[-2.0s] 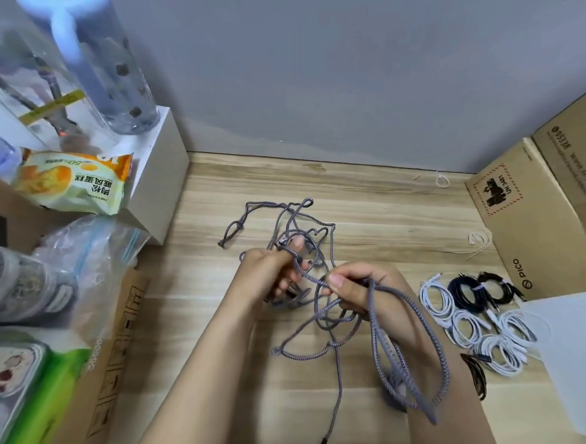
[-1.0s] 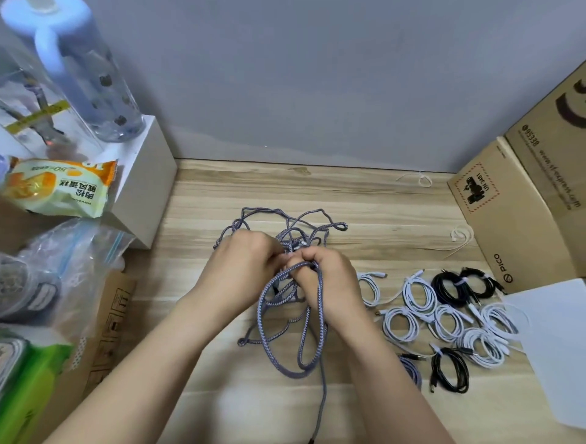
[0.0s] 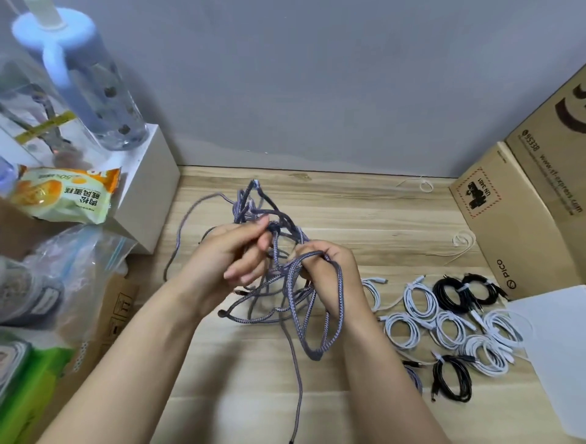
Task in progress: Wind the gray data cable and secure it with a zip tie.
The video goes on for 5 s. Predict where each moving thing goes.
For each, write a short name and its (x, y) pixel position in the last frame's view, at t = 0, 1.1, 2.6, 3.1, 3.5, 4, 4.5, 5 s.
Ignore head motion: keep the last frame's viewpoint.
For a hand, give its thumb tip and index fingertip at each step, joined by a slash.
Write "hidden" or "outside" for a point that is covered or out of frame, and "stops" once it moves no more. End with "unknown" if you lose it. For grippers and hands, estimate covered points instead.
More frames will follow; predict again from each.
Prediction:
gray braided data cable: (307, 284) (307, 288) (345, 269) (329, 275) (328, 278) (314, 290) (319, 290) (301, 282)
gray braided data cable: (256, 229) (275, 266) (317, 281) (306, 277) (294, 300) (276, 288) (287, 286) (271, 288)
left hand: (271, 216)/(267, 248) (281, 244)/(263, 281) (306, 227)/(314, 263) (336, 256)/(296, 271) (345, 244)/(322, 289) (256, 227)/(244, 237) (327, 255)/(273, 272) (233, 212)/(142, 234)
right hand: (290, 251)/(288, 262) (300, 240)/(307, 261) (344, 240)/(341, 245) (339, 226)/(333, 230) (328, 237)/(329, 249) (334, 255)/(333, 254) (342, 255)/(339, 252) (326, 261)/(317, 258)

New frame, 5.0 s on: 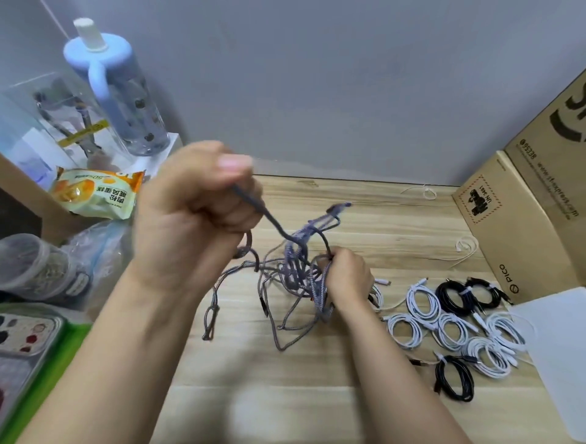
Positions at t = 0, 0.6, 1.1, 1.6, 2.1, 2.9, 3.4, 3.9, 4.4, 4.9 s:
gray braided data cable: (307, 270) (317, 281) (344, 282) (347, 273) (293, 285) (335, 292) (345, 293) (362, 295) (401, 297) (437, 290)
gray braided data cable: (279, 275) (267, 277) (289, 266) (285, 264) (257, 270) (293, 280) (291, 271) (289, 271) (285, 276) (281, 263)
left hand: (255, 182)/(186, 199) (219, 199)/(208, 217) (271, 284)/(280, 279) (271, 236)/(286, 231) (303, 172)/(305, 184) (309, 246)/(288, 256) (291, 234)/(291, 238) (299, 238)/(297, 236) (266, 227)/(280, 233) (211, 227)/(225, 229)
right hand: (331, 259)/(323, 257) (332, 262)/(335, 266) (320, 247)/(328, 264) (340, 230)/(355, 263) (299, 253)/(287, 258) (322, 251)/(327, 283) (340, 252)/(340, 281) (352, 243)/(362, 273) (359, 239)/(356, 245) (413, 246)/(411, 228)

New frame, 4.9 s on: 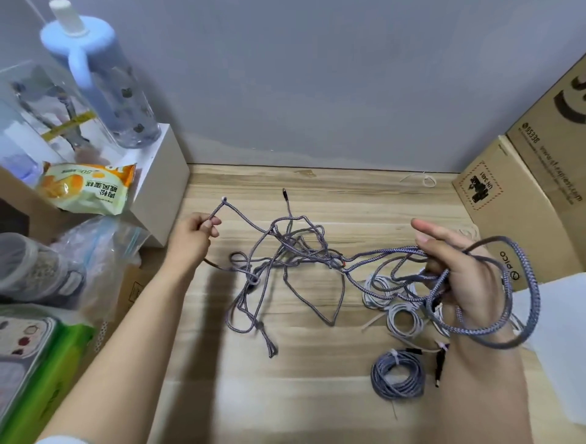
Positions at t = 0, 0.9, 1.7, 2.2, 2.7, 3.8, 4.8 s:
gray braided data cable: (440, 279) (431, 309) (339, 302) (368, 270) (373, 266) (319, 285) (381, 274)
gray braided data cable: (279, 256) (290, 238) (291, 263) (271, 198) (228, 175) (238, 208) (235, 221)
left hand: (206, 221)/(221, 222) (269, 226)/(277, 222) (279, 200)/(281, 210) (259, 179)/(270, 187) (254, 187)/(268, 184) (311, 249)/(297, 254) (204, 237)/(197, 235)
right hand: (415, 236)/(412, 217) (389, 281)/(379, 275) (306, 252)/(338, 281) (323, 267)/(370, 299) (351, 231)/(367, 251) (304, 263)/(309, 274) (393, 270)/(404, 276)

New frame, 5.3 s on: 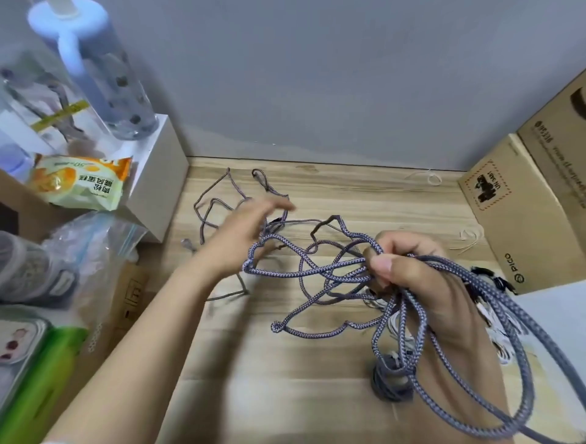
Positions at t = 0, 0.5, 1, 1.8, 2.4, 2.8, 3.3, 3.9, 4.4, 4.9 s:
gray braided data cable: (375, 288) (372, 271) (314, 265) (361, 306) (291, 338) (304, 349) (319, 420) (313, 421) (303, 412) outside
left hand: (270, 242)/(283, 214) (247, 187)/(258, 207) (288, 147)/(298, 179) (288, 371)/(292, 351) (235, 272)/(244, 296) (252, 273)/(264, 298) (288, 304)/(271, 323) (282, 239)/(312, 217) (300, 264)/(314, 239) (315, 317)/(307, 357)
right hand: (378, 267)/(395, 284) (360, 267)/(387, 282) (292, 284)/(285, 243) (369, 260)/(367, 290) (286, 325)/(290, 328) (327, 339)/(313, 323) (288, 288)/(284, 285) (260, 316)/(261, 351) (265, 331)/(286, 360) (286, 322)/(313, 326)

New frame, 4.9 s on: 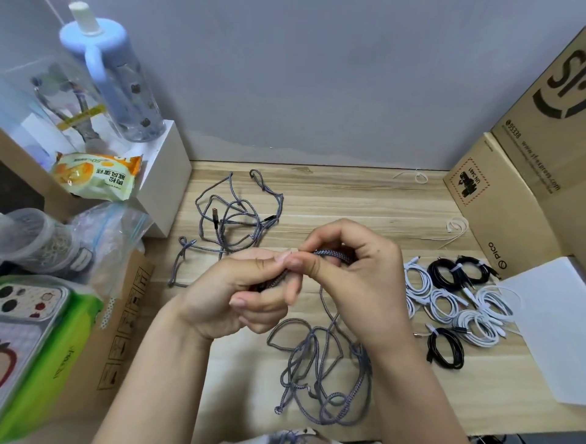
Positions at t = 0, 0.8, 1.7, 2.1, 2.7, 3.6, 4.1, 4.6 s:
gray braided data cable: (320, 352) (291, 346) (306, 337) (289, 310) (289, 289) (300, 278) (295, 282) (300, 349)
left hand: (303, 257)/(296, 286) (292, 228)/(286, 195) (291, 231)/(319, 255) (260, 178)/(290, 171) (254, 174)/(264, 158) (311, 261)/(293, 282) (303, 283)/(276, 282) (290, 172)/(319, 162)
right hand: (279, 263)/(300, 260) (269, 294)/(271, 312) (306, 242)/(309, 273) (277, 277)/(295, 307) (283, 279)/(313, 295) (307, 250)/(302, 253) (335, 218)/(334, 252) (296, 238)/(301, 273)

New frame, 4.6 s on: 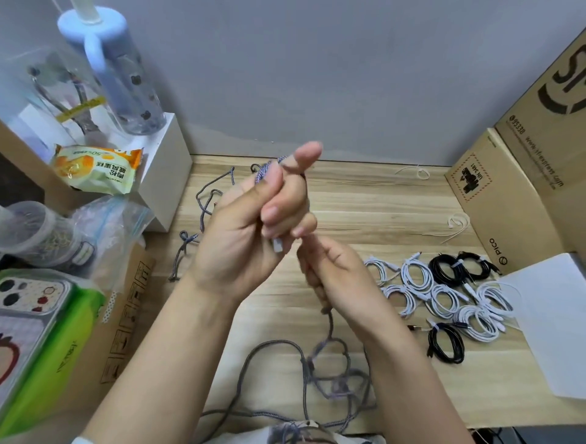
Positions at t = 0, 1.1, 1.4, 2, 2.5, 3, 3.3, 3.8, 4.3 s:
gray braided data cable: (307, 343) (305, 292) (302, 271) (275, 257) (298, 268) (298, 246) (310, 268) (267, 227) (280, 227)
left hand: (299, 165)/(328, 156) (316, 225)/(300, 279) (307, 259)/(290, 307) (240, 154)/(258, 145) (317, 239)/(315, 283) (291, 229)/(283, 261) (309, 229)/(280, 248) (244, 169)/(257, 160) (287, 214)/(298, 210)
right hand: (301, 232)/(306, 268) (291, 247)/(307, 282) (326, 224)/(341, 230) (278, 282)/(289, 290) (305, 255)/(308, 257) (328, 261)/(336, 244) (327, 251)/(322, 255) (293, 282)/(306, 314) (347, 232)/(374, 266)

